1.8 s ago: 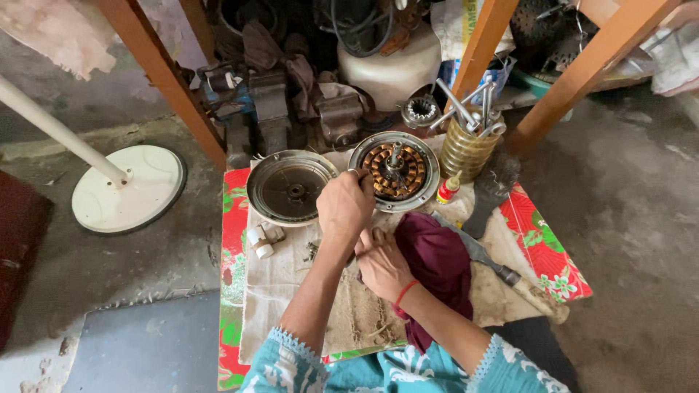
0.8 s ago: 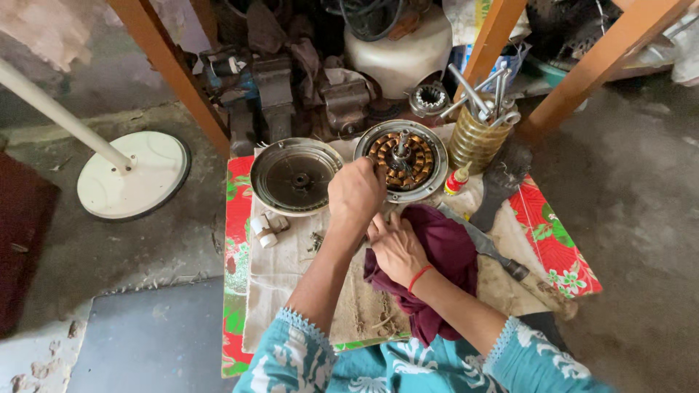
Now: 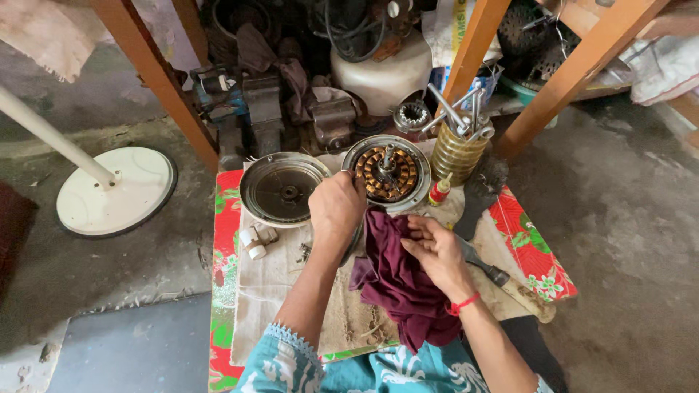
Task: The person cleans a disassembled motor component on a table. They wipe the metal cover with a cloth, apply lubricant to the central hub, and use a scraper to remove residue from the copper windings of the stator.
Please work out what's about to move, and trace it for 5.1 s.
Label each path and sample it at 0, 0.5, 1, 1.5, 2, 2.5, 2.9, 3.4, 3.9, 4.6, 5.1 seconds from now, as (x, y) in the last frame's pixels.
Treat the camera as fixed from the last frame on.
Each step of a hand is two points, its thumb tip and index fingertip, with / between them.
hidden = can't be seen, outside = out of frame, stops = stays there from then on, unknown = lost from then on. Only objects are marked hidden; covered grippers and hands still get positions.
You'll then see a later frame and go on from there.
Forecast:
maroon cloth: (404, 275) (414, 275) (403, 269) (411, 273) (415, 273) (416, 266) (410, 269) (415, 267) (410, 274) (406, 265) (414, 266)
left hand: (361, 176)/(352, 184) (358, 177)/(349, 188) (362, 177)/(352, 187) (363, 177)/(352, 186) (363, 181)/(355, 184) (364, 185)/(358, 178) (370, 187)/(363, 182) (369, 186)/(360, 178) (367, 185)/(357, 177) (368, 179)/(363, 173) (372, 180)/(364, 178)
right hand: (405, 242)/(409, 220) (361, 255)/(385, 236) (427, 224)/(413, 218) (359, 233)/(358, 229) (363, 255)/(351, 232) (349, 278)/(332, 261) (355, 277)/(336, 260) (358, 270)/(344, 250) (359, 270)/(341, 259) (351, 265)/(338, 249) (357, 257)/(349, 238)

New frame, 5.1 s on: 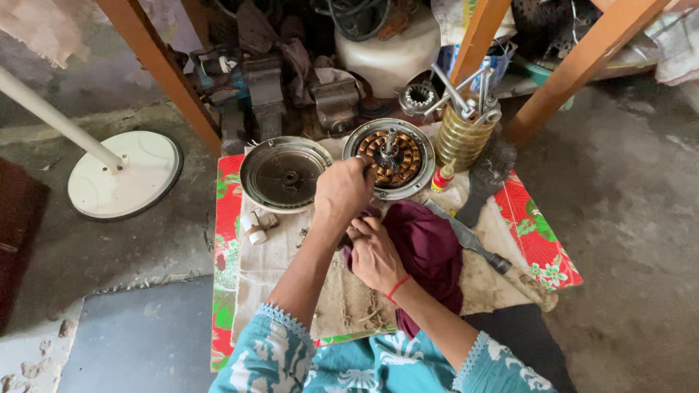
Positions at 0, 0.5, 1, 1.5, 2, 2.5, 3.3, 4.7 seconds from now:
right hand: (357, 248)/(350, 228) (365, 229)/(361, 212) (363, 259)/(349, 236) (362, 252)/(359, 244) (357, 223)/(361, 215) (349, 253)/(352, 247) (358, 225)/(358, 222) (343, 247)/(344, 247)

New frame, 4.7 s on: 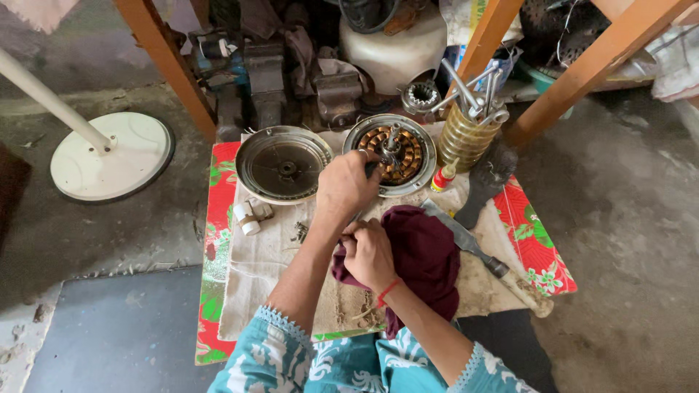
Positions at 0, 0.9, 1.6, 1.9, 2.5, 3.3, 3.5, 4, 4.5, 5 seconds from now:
teal metal rotor ring: (356, 204) (356, 200) (354, 201) (357, 200) (354, 193) (359, 191) (360, 193) (362, 190) (356, 193) (357, 195)
left hand: (379, 170)/(377, 158) (386, 159)/(373, 156) (384, 161)/(371, 156) (387, 159)/(366, 160) (364, 179)/(347, 159) (377, 158)/(368, 148) (376, 157)/(369, 147) (379, 155)/(370, 146) (360, 189)/(342, 168) (370, 162)/(360, 150)
right hand: (345, 237)/(347, 237) (361, 215)/(363, 204) (365, 223)/(366, 219) (343, 241)/(346, 239) (354, 229)/(363, 214) (353, 231)/(352, 227) (368, 223)/(362, 218) (347, 233)/(349, 230) (362, 225)/(356, 221) (364, 219)/(363, 214)

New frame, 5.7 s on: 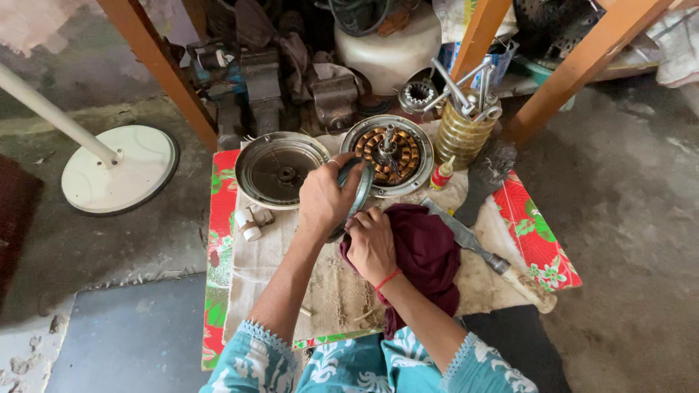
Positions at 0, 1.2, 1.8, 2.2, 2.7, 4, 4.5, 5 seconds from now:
teal metal rotor ring: (348, 200) (340, 204) (349, 198) (349, 198) (349, 197) (347, 193) (348, 203) (368, 204)
left hand: (360, 164)/(354, 156) (343, 178)/(332, 167) (356, 157)/(349, 153) (355, 156)/(347, 152) (358, 159)/(351, 155) (354, 164)/(345, 148) (387, 190)/(361, 167) (412, 209)/(394, 169)
right hand: (355, 232)/(350, 229) (362, 217)/(368, 207) (348, 234)/(347, 230) (350, 235)/(348, 230) (344, 237)/(342, 233) (351, 226)/(343, 222) (404, 215)/(401, 210) (388, 233)/(397, 212)

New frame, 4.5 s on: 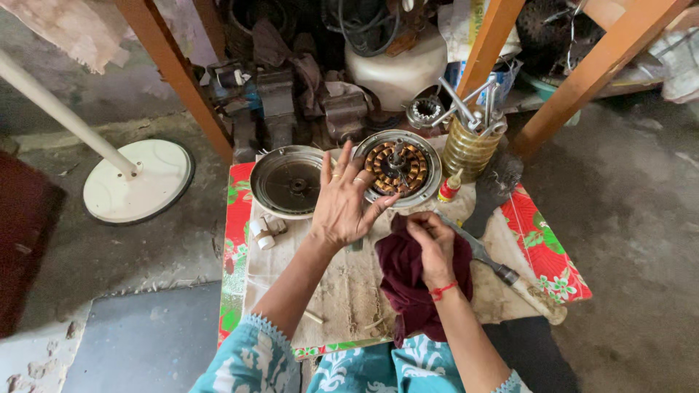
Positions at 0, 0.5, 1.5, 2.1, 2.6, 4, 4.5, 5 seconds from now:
teal metal rotor ring: (357, 211) (377, 213) (356, 212) (354, 209) (355, 210) (354, 212) (342, 210) (350, 213)
left hand: (395, 199)/(370, 177) (420, 218)/(402, 179) (396, 182)/(352, 189) (374, 170)/(360, 173) (379, 171)/(366, 170) (366, 171)/(353, 175) (346, 205)/(328, 203) (365, 178)/(348, 186)
right hand: (411, 224)/(408, 220) (396, 241)/(404, 221) (409, 229)/(407, 233) (377, 239)/(385, 222) (367, 228)/(370, 225) (344, 250)/(346, 246) (382, 230)/(385, 215) (378, 235)/(371, 216)

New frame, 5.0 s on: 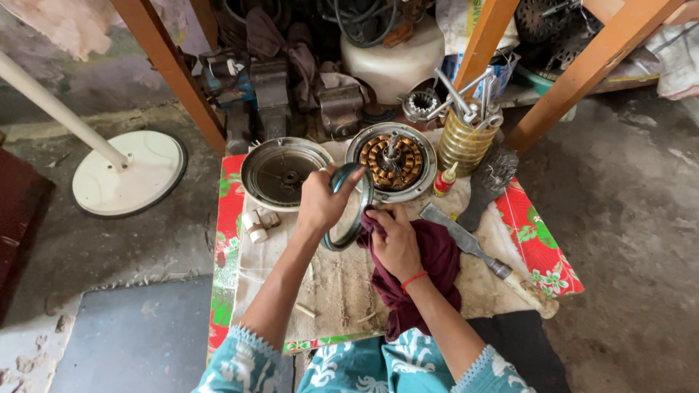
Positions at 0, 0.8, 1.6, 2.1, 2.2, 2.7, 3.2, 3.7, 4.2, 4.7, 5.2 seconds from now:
left hand: (362, 172)/(345, 180) (364, 161)/(345, 171) (357, 164)/(338, 173) (358, 169)/(340, 175) (358, 168)/(337, 161) (328, 172)/(330, 188) (367, 167)/(352, 188) (363, 164)/(349, 183) (360, 166)/(348, 184) (364, 171)/(353, 193) (343, 183)/(328, 175)
right hand: (377, 230)/(369, 211) (348, 245)/(353, 241) (341, 237)/(338, 232) (365, 255)/(358, 251) (364, 254)/(359, 249) (378, 225)/(378, 214) (358, 233)/(358, 231) (346, 240)/(347, 240) (355, 235)/(348, 234) (353, 244)/(353, 241) (375, 222)/(377, 210)

